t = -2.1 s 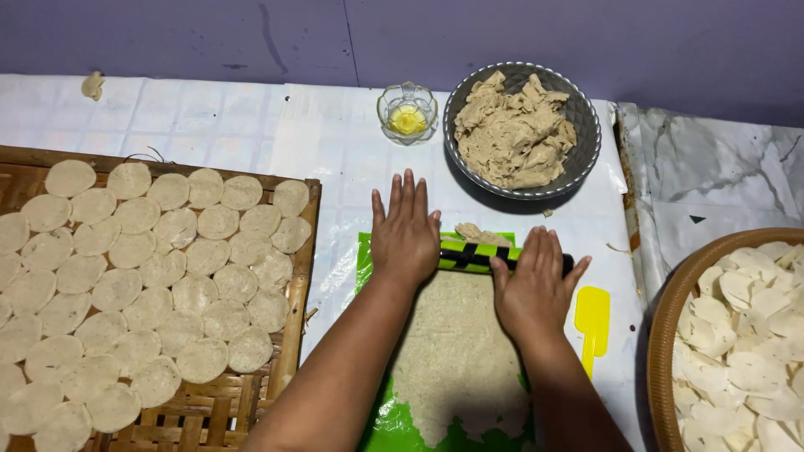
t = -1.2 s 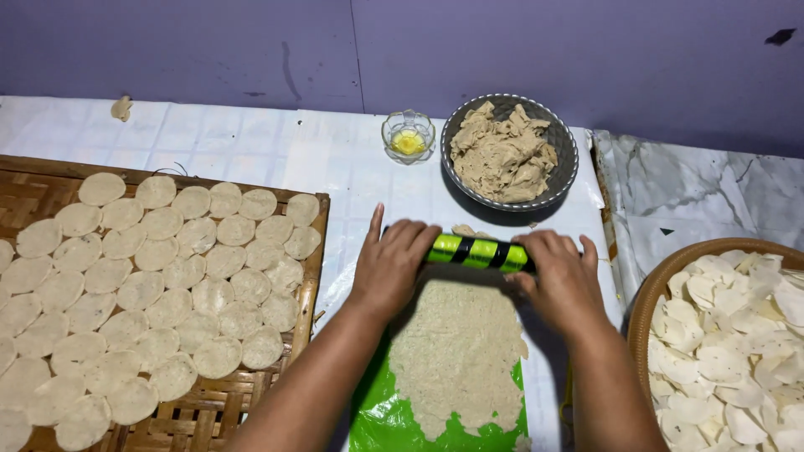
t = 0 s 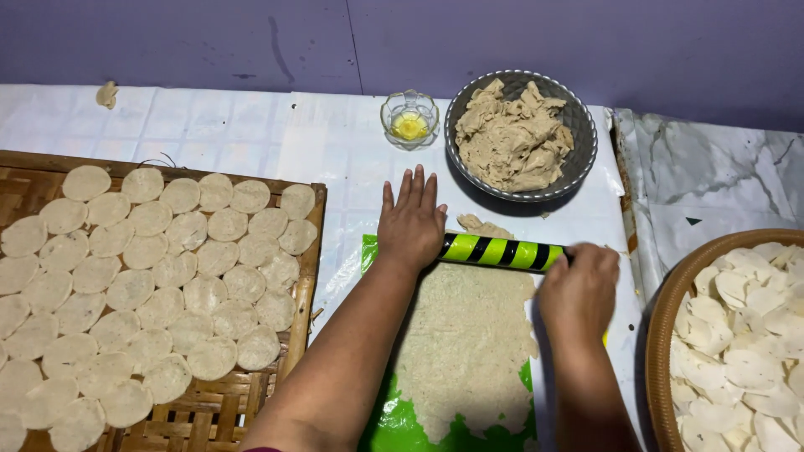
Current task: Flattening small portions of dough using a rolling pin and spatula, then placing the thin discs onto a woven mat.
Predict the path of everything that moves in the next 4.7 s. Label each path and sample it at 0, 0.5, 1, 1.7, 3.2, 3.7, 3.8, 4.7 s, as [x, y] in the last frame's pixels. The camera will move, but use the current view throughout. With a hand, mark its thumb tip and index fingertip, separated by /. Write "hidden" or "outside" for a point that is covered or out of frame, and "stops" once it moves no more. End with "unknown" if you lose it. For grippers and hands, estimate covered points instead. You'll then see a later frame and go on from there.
green and black striped rolling pin: [484, 251] [483, 284] [477, 303] [463, 301] [434, 410] outside outside outside
yellow plastic spatula: [604, 339] [585, 321] [597, 311] [515, 240] [485, 272] [482, 313] [479, 326] [464, 312]
small scrap of dough: [477, 225] [477, 225] [477, 225] [461, 230] [435, 284] [422, 312] [420, 316] [424, 290]
left hand: [445, 203]/[432, 177] [443, 268]/[429, 232] [433, 307]/[424, 266] [433, 305]/[422, 266] [377, 424]/[368, 393] outside outside outside/[365, 444]
right hand: [557, 265]/[569, 258] [581, 324]/[599, 314] [598, 317]/[606, 307] [501, 237]/[503, 240] [484, 274]/[487, 259] [485, 309]/[489, 299] [489, 321]/[490, 311] [453, 305]/[456, 297]

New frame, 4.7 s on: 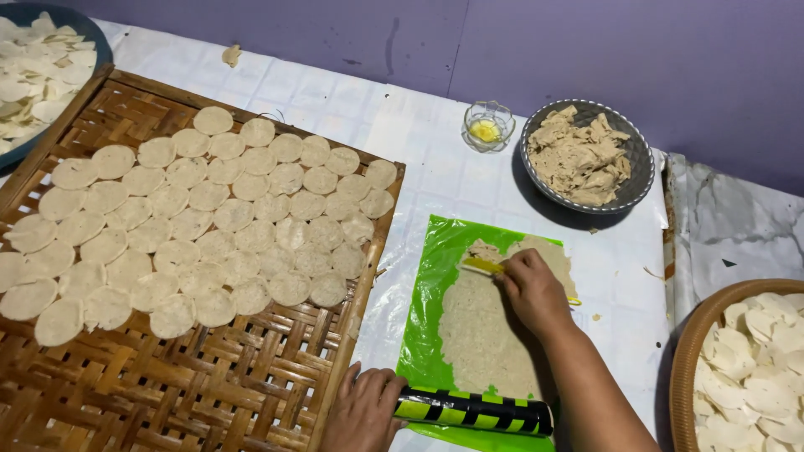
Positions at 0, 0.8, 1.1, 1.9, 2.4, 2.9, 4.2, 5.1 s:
green and black striped rolling pin: [459, 409] [459, 401] [461, 400] [458, 404] [439, 420] [454, 423] [467, 311] [468, 306]
yellow plastic spatula: [515, 277] [524, 256] [522, 229] [475, 276] [484, 296] [603, 351] [605, 386] [605, 386]
small scrap of dough: [484, 252] [495, 223] [492, 216] [439, 286] [454, 316] [452, 326] [452, 326] hidden
left hand: [402, 423]/[403, 382] [427, 409]/[410, 365] [426, 409]/[412, 368] [411, 414]/[412, 373] [403, 436]/[402, 394] [403, 439]/[401, 395] [427, 293]/[419, 260] [425, 286]/[418, 260]
right hand: [500, 278]/[503, 273] [508, 247]/[510, 244] [524, 231]/[527, 226] [460, 281]/[454, 278] [480, 307]/[481, 302] [605, 362]/[612, 356] [467, 317]/[500, 278] [477, 296]/[490, 270]

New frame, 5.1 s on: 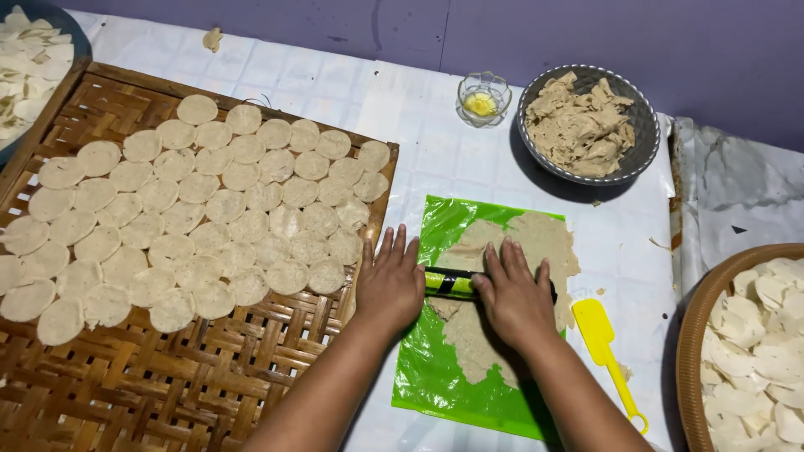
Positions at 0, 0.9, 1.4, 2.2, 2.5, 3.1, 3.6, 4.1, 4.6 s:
green and black striped rolling pin: [466, 285] [468, 347] [467, 335] [467, 380] [465, 365] [460, 417] [473, 354] [469, 379] [456, 429]
left hand: [422, 268]/[414, 242] [426, 347]/[416, 304] [432, 314]/[424, 279] [424, 361]/[414, 320] [425, 341]/[415, 304] [375, 432]/[404, 390] [422, 357]/[426, 333] [434, 344]/[423, 305] [398, 431]/[418, 402]
right hand: [475, 275]/[488, 248] [484, 350]/[508, 310] [487, 320]/[507, 285] [497, 367]/[512, 329] [497, 347]/[513, 314] [501, 451]/[510, 411] [519, 381]/[520, 346] [506, 344]/[511, 311] outside/[498, 407]

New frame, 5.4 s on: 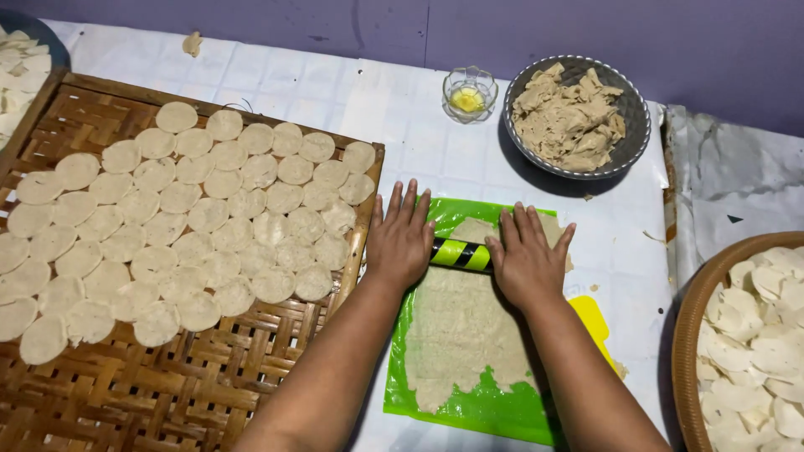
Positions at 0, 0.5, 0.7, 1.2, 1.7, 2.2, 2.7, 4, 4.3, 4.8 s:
green and black striped rolling pin: [462, 255] [469, 225] [468, 220] [470, 195] [464, 192] [464, 210] [470, 186] [468, 365] [467, 406] [474, 410]
left hand: [433, 219]/[427, 194] [440, 220]/[431, 193] [440, 208]/[430, 183] [441, 150]/[422, 138] [426, 175]/[426, 150] [442, 190]/[431, 167] [446, 129]/[433, 121] [439, 363]/[429, 320] [432, 438]/[423, 393] [421, 425]/[421, 393]
right hand: [489, 235]/[505, 214] [470, 250]/[495, 215] [471, 232]/[495, 203] [487, 171]/[495, 163] [506, 225]/[505, 193] [476, 200]/[494, 178] [497, 208]/[496, 176] [496, 365]/[512, 324] [507, 443]/[521, 398] [605, 376]/[610, 358]

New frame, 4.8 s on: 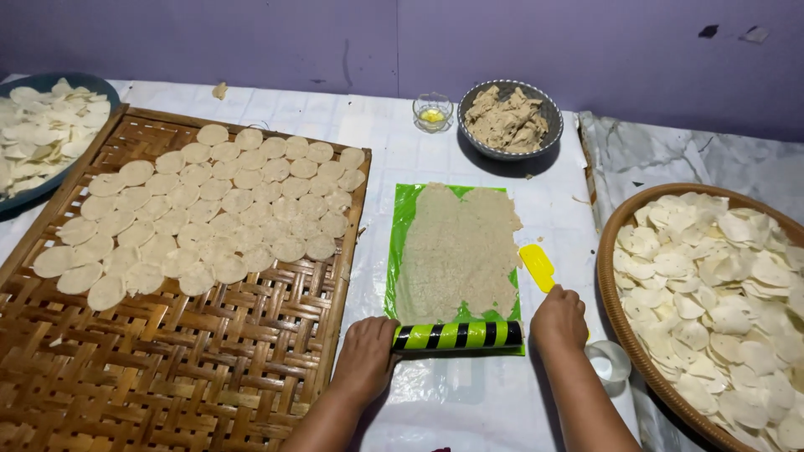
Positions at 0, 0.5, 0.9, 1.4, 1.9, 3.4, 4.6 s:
green and black striped rolling pin: [442, 336] [369, 239] [365, 240] [368, 260] [371, 269] [371, 268] [365, 249]
yellow plastic spatula: [548, 286] [540, 247] [528, 150] [510, 129] [487, 120] [496, 139] [523, 140]
left hand: [398, 354]/[396, 325] [374, 292]/[355, 262] [376, 300]/[374, 269] [372, 311]/[376, 304] [373, 318]/[374, 318] [379, 324]/[380, 310] [373, 314]/[371, 283]
right hand: [552, 307]/[556, 295] [544, 248]/[544, 252] [529, 149]/[535, 146] [510, 127]/[515, 122] [494, 105]/[498, 108] [486, 121]/[488, 130] [512, 125]/[514, 139]

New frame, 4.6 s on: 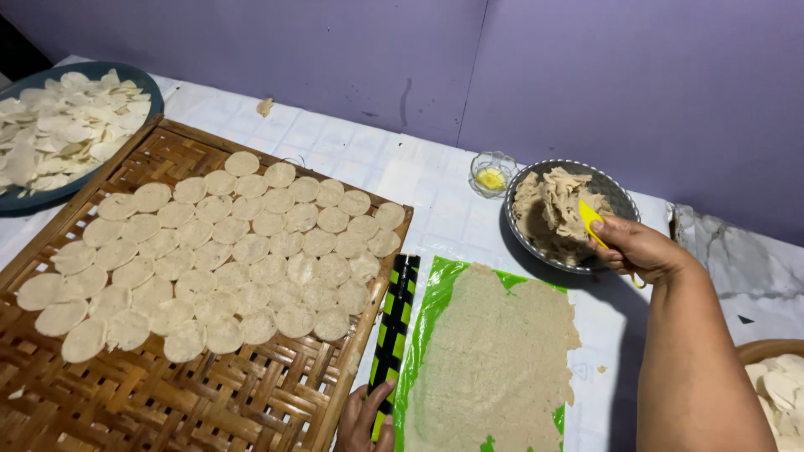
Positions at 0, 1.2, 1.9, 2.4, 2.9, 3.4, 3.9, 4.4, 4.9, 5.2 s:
green and black striped rolling pin: [391, 339] [386, 348] [421, 346] [416, 342] [457, 357] [456, 350] [471, 351] [467, 380] [462, 407] [460, 413]
yellow plastic spatula: [604, 239] [456, 397] [452, 401] [602, 415] outside stops
scooped lump of dough: [564, 201] [424, 364] [433, 368] [425, 369] stops
left hand: [386, 425]/[390, 387] [388, 434]/[392, 393] [403, 428]/[402, 379] [403, 414]/[383, 356] [401, 382]/[408, 342] [422, 320]/[419, 299] [414, 310]/[420, 280] [411, 340]/[409, 302] [407, 359]/[416, 316] [415, 350]/[415, 310]
right hand: [598, 225]/[596, 242] [458, 391]/[465, 388] [449, 394]/[442, 390] outside/[612, 408] [482, 407]/[481, 344] [472, 335]/[484, 315] [472, 347]/[486, 312] [474, 350]/[488, 324] [460, 391]/[480, 363] [471, 371]/[489, 342]

